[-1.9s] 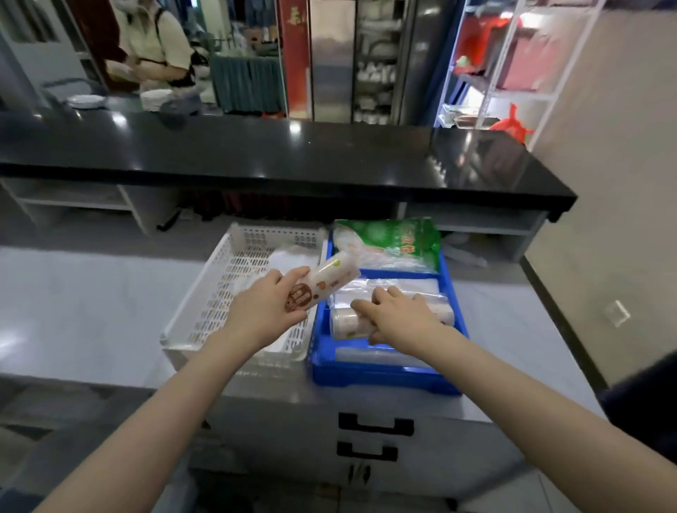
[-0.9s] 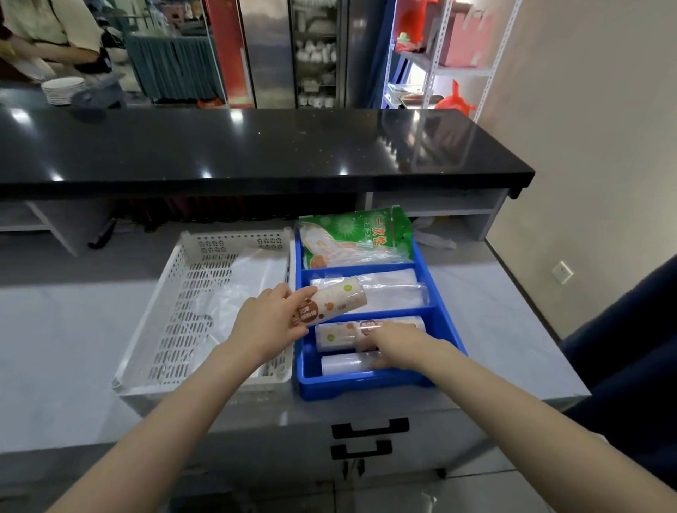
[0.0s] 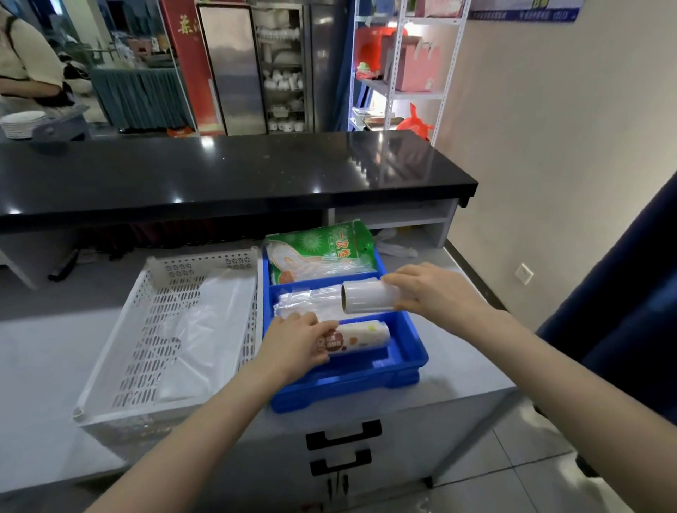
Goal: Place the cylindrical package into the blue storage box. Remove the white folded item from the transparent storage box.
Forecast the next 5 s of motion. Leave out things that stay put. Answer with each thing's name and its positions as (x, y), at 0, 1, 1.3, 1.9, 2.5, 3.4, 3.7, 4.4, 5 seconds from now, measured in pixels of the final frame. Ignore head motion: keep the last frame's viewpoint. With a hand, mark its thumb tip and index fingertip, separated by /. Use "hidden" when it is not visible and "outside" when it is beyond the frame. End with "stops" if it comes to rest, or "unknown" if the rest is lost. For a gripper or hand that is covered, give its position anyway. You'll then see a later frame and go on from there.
printed cylindrical package: (352, 338) (304, 364) stops
plain plastic wrap roll: (389, 295) (329, 347) (339, 344) stops
left hand: (330, 351)/(336, 316) (284, 368)/(284, 334) (177, 429)/(172, 402) outside outside outside outside outside outside
right hand: (391, 302)/(380, 276) (321, 355)/(314, 331) (201, 392)/(193, 368) outside outside outside outside outside outside

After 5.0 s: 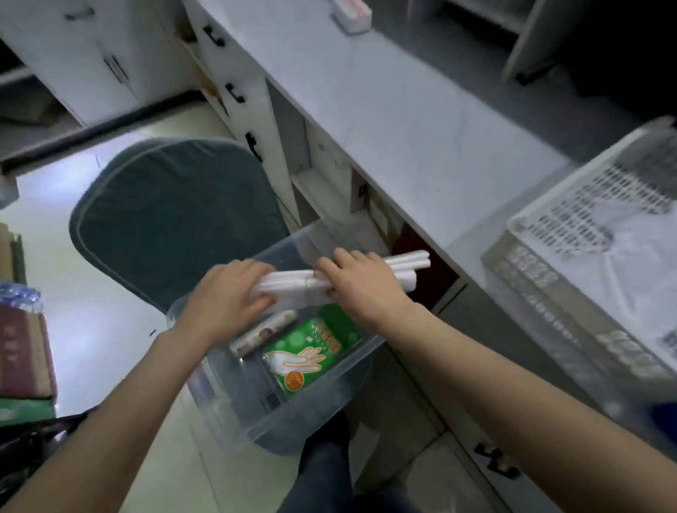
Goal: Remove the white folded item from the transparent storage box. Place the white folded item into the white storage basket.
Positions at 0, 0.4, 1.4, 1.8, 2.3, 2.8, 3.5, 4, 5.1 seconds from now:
banded bundle of folded white bags: (323, 286) (562, 240) outside outside (648, 233) outside outside outside hidden
loose white plastic bags: (635, 270) (635, 270) (665, 237) (634, 206) (613, 170) (643, 176) (670, 216) (651, 246) (663, 236)
left hand: (276, 296)/(272, 275) (460, 213)/(469, 164) (676, 279)/outside (653, 171)/outside (649, 129)/(642, 142) (659, 160)/(664, 165) outside (630, 282)/(613, 245) (622, 259)/(617, 224)
right hand: (331, 287)/(323, 264) (570, 237)/(581, 208) outside outside (666, 220)/outside outside outside outside outside

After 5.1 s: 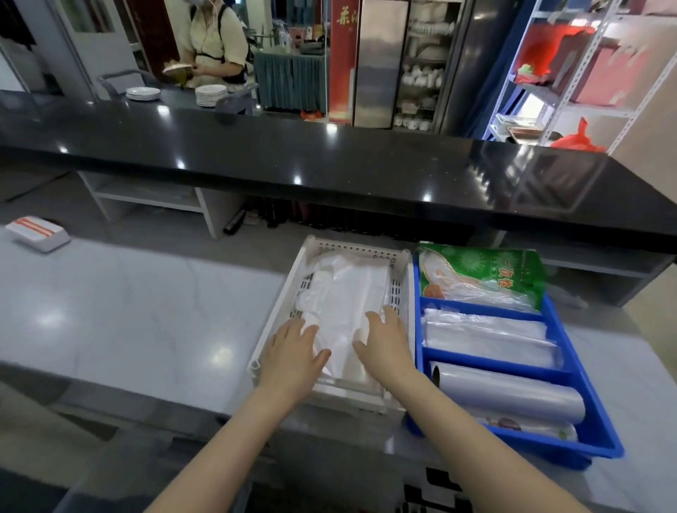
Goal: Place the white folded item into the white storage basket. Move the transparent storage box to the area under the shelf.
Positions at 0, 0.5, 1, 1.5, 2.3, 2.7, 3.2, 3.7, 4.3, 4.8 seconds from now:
left hand: (327, 345)/(315, 320) outside outside outside outside outside outside outside outside (648, 270)/(627, 267)
right hand: (357, 336)/(368, 311) (208, 469)/(192, 441) (155, 507)/(153, 471) (179, 471)/(179, 443) outside outside unknown

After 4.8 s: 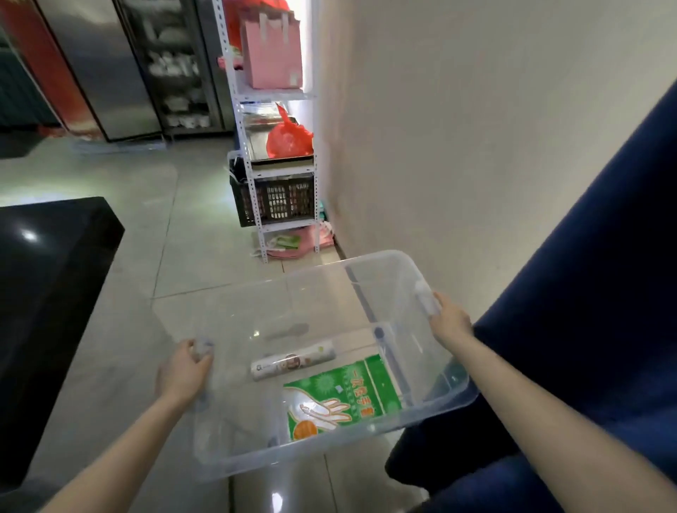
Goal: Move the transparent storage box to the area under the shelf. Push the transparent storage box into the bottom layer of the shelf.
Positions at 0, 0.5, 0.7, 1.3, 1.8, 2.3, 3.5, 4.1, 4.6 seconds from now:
transparent storage box: (326, 360) (297, 252) (274, 225) (177, 188) (151, 161) (159, 142) (201, 150) (223, 197) (225, 201)
left hand: (211, 354)/(198, 351) (213, 240)/(209, 236) (191, 215)/(185, 212) (103, 161)/(93, 166) (88, 133)/(78, 134) (107, 112)/(104, 113) (194, 115)/(200, 115) (217, 165)/(222, 165) (220, 173)/(225, 172)
right hand: (433, 307)/(428, 304) (357, 200)/(357, 198) (326, 178)/(324, 174) (221, 139)/(220, 143) (191, 121)/(190, 124) (192, 115)/(195, 115) (200, 136)/(205, 140) (216, 195)/(223, 197) (220, 197)/(226, 200)

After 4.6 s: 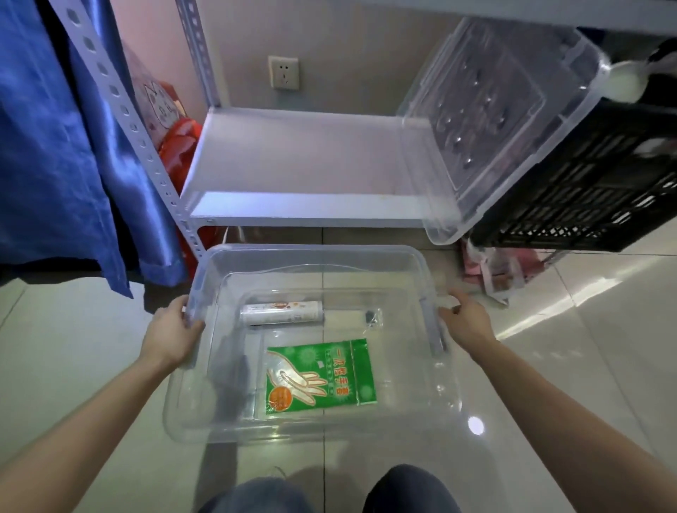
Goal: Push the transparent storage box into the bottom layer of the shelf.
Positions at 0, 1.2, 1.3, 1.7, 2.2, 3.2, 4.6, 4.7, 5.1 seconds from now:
transparent storage box: (315, 341) (329, 350) (329, 350) (329, 350) (329, 350) (329, 350) (322, 359) (324, 360) (322, 366)
transparent box lid: (492, 122) (503, 232) (508, 247) (412, 287) (320, 324) (322, 332) (323, 341) (324, 342) (323, 353)
left hand: (201, 314)/(192, 298) (584, 227)/(635, 134) (584, 243)/outside (435, 306)/(469, 305) (362, 428)/(364, 398) (191, 371)/(180, 352) (194, 347)/(174, 341) (191, 347)/(176, 344) (195, 372)/(175, 345)
right hand: (441, 308)/(448, 293) (632, 309)/(655, 308) (643, 361)/outside (615, 408)/(623, 371) (469, 368)/(481, 347) (442, 353)/(451, 330) (434, 346)/(448, 339) (438, 347)/(450, 339) (438, 369)/(457, 345)

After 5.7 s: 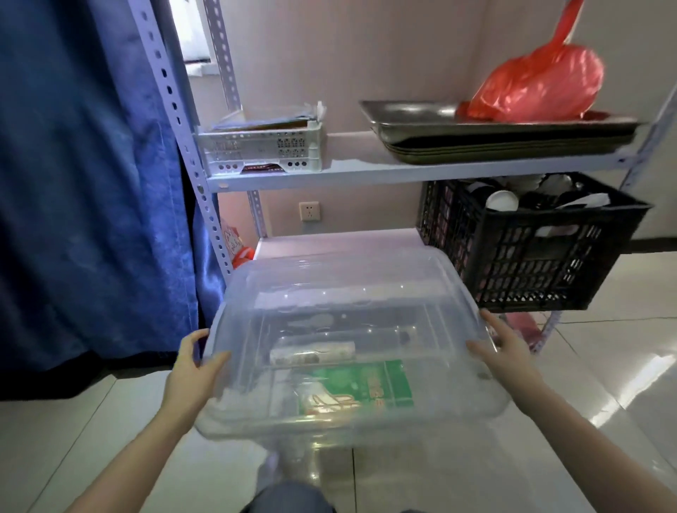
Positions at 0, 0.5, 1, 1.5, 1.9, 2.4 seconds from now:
transparent storage box: (349, 365) (351, 307) (342, 275) (339, 266) (343, 259) (343, 251)
transparent box lid: (349, 333) (349, 248) (338, 228) (331, 218) (338, 211) (339, 206)
left hand: (231, 352)/(213, 332) (245, 261)/(236, 243) (252, 227)/(249, 220) (301, 245)/(296, 236) (301, 232)/(299, 216) (308, 241)/(306, 203)
right hand: (466, 342)/(480, 312) (461, 254)/(474, 237) (425, 220)/(436, 210) (402, 222)/(406, 211) (394, 246)/(385, 224) (389, 234)/(381, 205)

